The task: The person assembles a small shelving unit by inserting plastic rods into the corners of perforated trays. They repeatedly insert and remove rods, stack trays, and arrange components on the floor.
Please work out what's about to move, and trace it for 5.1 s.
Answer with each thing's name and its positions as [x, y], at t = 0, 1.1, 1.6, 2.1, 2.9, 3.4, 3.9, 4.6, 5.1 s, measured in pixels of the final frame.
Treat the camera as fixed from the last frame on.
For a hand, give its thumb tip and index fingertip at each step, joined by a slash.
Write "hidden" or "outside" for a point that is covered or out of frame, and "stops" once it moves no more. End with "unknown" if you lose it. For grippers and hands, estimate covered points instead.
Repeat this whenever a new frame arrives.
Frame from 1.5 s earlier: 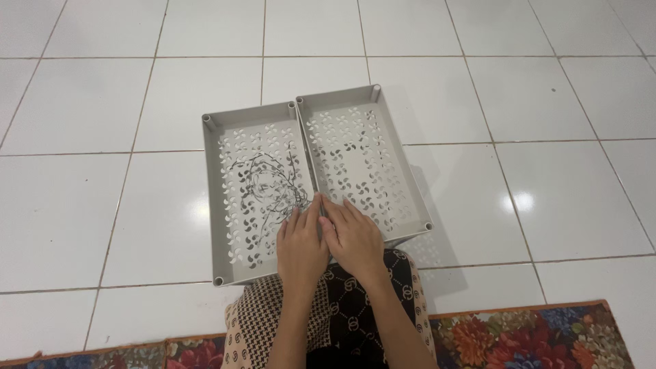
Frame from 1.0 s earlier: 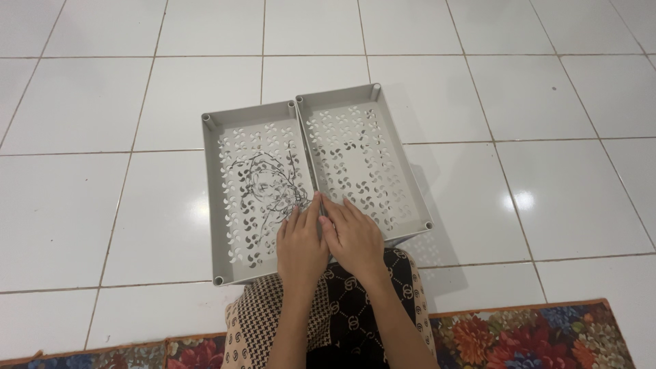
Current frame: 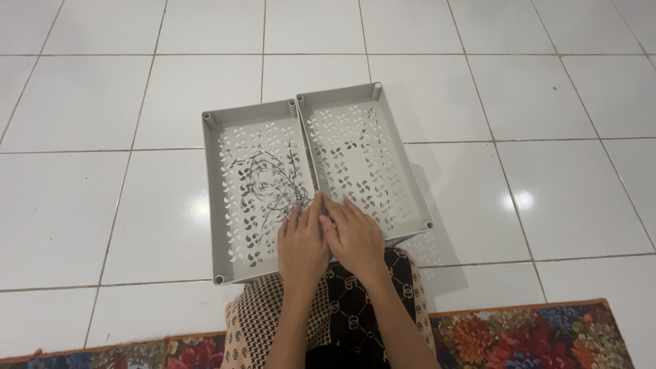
two-tier gray rack with black scribbles: [258, 189] [196, 160] [191, 160] [171, 158] [52, 193] stops
plain gray perforated tray: [360, 165] [371, 142] [371, 146] [367, 145] [351, 176] [316, 194] [317, 195] [307, 168] [305, 166]
gray perforated tray with upright rods: hidden [350, 189] [352, 189] [346, 196] [336, 234] [310, 248] [335, 244] [301, 220] [289, 212]
left hand: [324, 219]/[315, 194] [232, 227]/[239, 189] [274, 173]/[246, 152] [255, 194]/[228, 170] [321, 232]/[314, 222] [286, 246]/[276, 247] [336, 245]/[327, 231] [287, 207]/[283, 189] [325, 236]/[326, 220]
right hand: [325, 219]/[327, 198] [388, 216]/[365, 188] [313, 172]/[329, 155] [344, 183]/[349, 187] [339, 205]/[346, 222] [304, 230]/[314, 239] [379, 209]/[379, 211] [325, 227]/[330, 220] [358, 227]/[352, 226]

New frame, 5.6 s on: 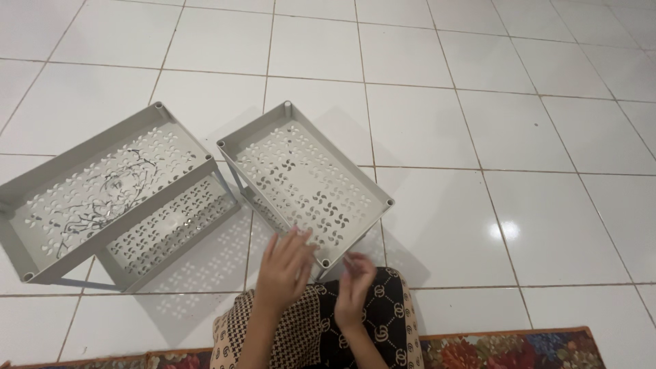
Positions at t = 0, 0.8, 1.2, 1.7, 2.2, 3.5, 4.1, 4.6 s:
plain gray perforated tray: [304, 184] [304, 185] [305, 191] [295, 183] [296, 192] [325, 204] [295, 212] [270, 213]
gray perforated tray with upright rods: [275, 221] [269, 218] hidden hidden hidden hidden [311, 261] [279, 265]
left hand: [313, 257]/[317, 245] [330, 270]/[316, 267] [313, 271]/[308, 269] [328, 264]/[322, 236] [347, 266]/[340, 252] [311, 272]/[314, 252] [295, 261]/[289, 255] [370, 257]/[347, 258]
right hand: [342, 269]/[349, 255] [324, 266]/[312, 272] [331, 268]/[328, 256] [352, 251]/[347, 241] [340, 266]/[328, 256] [354, 246]/[342, 241] [372, 249]/[392, 235] [338, 258]/[338, 267]

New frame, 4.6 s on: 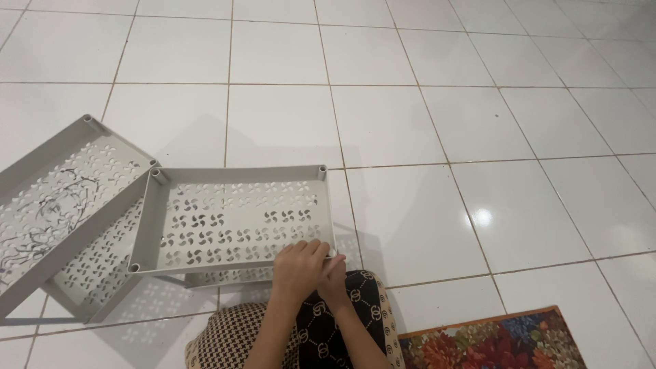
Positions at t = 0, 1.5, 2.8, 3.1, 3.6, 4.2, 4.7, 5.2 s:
plain gray perforated tray: [238, 220] [236, 224] [255, 199] [254, 192] [252, 202] [249, 201] [251, 202] [258, 198]
left hand: [342, 256]/[319, 259] [336, 262]/[320, 254] [285, 284]/[300, 261] [287, 273]/[288, 260] [331, 256]/[311, 255] stops
right hand: [312, 259]/[313, 269] [316, 265]/[308, 277] [349, 243]/[351, 228] [335, 252]/[323, 240] [319, 254]/[304, 258] [318, 259]/[306, 256] [315, 254]/[302, 259] [317, 258]/[305, 264]

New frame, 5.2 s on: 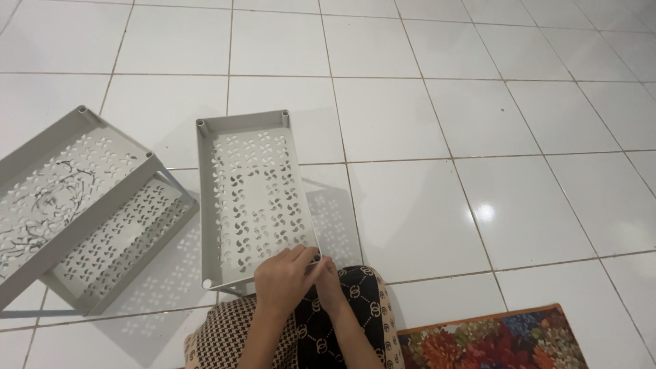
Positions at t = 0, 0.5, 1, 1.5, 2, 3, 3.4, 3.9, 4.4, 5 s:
plain gray perforated tray: [255, 196] [251, 196] [285, 200] [274, 207] [222, 226] [211, 234] [214, 234] [224, 227] [248, 197] [252, 211]
gray perforated tray with upright rods: hidden hidden hidden [290, 251] [227, 282] [226, 290] [227, 291] [226, 286] hidden hidden
left hand: [326, 258]/[311, 256] [318, 260]/[304, 261] [303, 284]/[296, 274] [226, 278]/[243, 259] [309, 271]/[302, 261] [323, 268]/[314, 260] [327, 265]/[316, 258] [324, 281]/[315, 279] [295, 287]/[302, 267] [336, 259]/[320, 265]
right hand: [316, 257]/[304, 263] [328, 265]/[304, 259] [320, 253]/[330, 234] [348, 230]/[351, 210] [313, 272]/[326, 252] [318, 264]/[303, 264] [324, 266]/[307, 266] [337, 266]/[315, 258] [359, 230]/[348, 214] [341, 254]/[330, 247]

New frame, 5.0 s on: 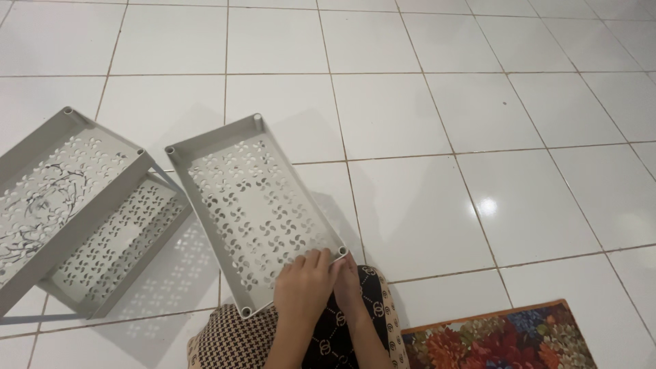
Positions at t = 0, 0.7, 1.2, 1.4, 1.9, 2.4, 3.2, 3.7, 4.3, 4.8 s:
plain gray perforated tray: [252, 211] [267, 197] [260, 199] [252, 197] [245, 198] [252, 196] [279, 199] [259, 211] [228, 224] [249, 212]
gray perforated tray with upright rods: hidden hidden hidden hidden hidden hidden [292, 248] [283, 260] [245, 281] [280, 270]
left hand: [339, 258]/[322, 264] [333, 269]/[312, 274] [325, 255]/[313, 274] [317, 251]/[309, 271] [302, 259]/[294, 279] [306, 264]/[296, 284] [240, 288]/[265, 257] [297, 255]/[286, 248] [337, 259]/[323, 276] [273, 272]/[251, 248]
right hand: [342, 252]/[331, 246] [329, 262]/[320, 249] [319, 270]/[312, 258] [313, 267]/[305, 257] [285, 278]/[293, 274] [287, 296]/[288, 285] [322, 239]/[350, 208] [355, 246]/[351, 234] [316, 269]/[313, 271] [336, 255]/[338, 248]

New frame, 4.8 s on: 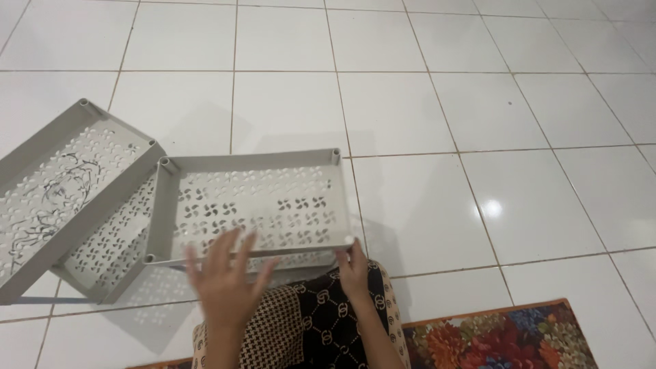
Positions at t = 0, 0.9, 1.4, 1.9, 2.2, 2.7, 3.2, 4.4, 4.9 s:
plain gray perforated tray: [251, 206] [325, 203] [330, 205] [298, 184] [292, 176] [295, 171] [304, 176] [358, 174] [447, 222]
gray perforated tray with upright rods: [282, 262] [304, 262] [351, 247] [268, 248] [273, 250] [295, 255] hidden [299, 224] [299, 224]
left hand: [273, 262]/[252, 239] [243, 268]/[248, 250] [256, 273]/[256, 262] [278, 268]/[288, 260] [319, 267]/[313, 248] [239, 265]/[244, 243] [264, 260]/[274, 260] [320, 288]/[294, 246] [409, 261]/[402, 234]
right hand: [336, 248]/[339, 241] [303, 254]/[308, 248] [257, 278]/[268, 270] [279, 246]/[286, 255] [261, 267]/[271, 249] [294, 241]/[307, 246] [254, 268]/[271, 263] [428, 256]/[434, 230] [469, 289]/[478, 273]

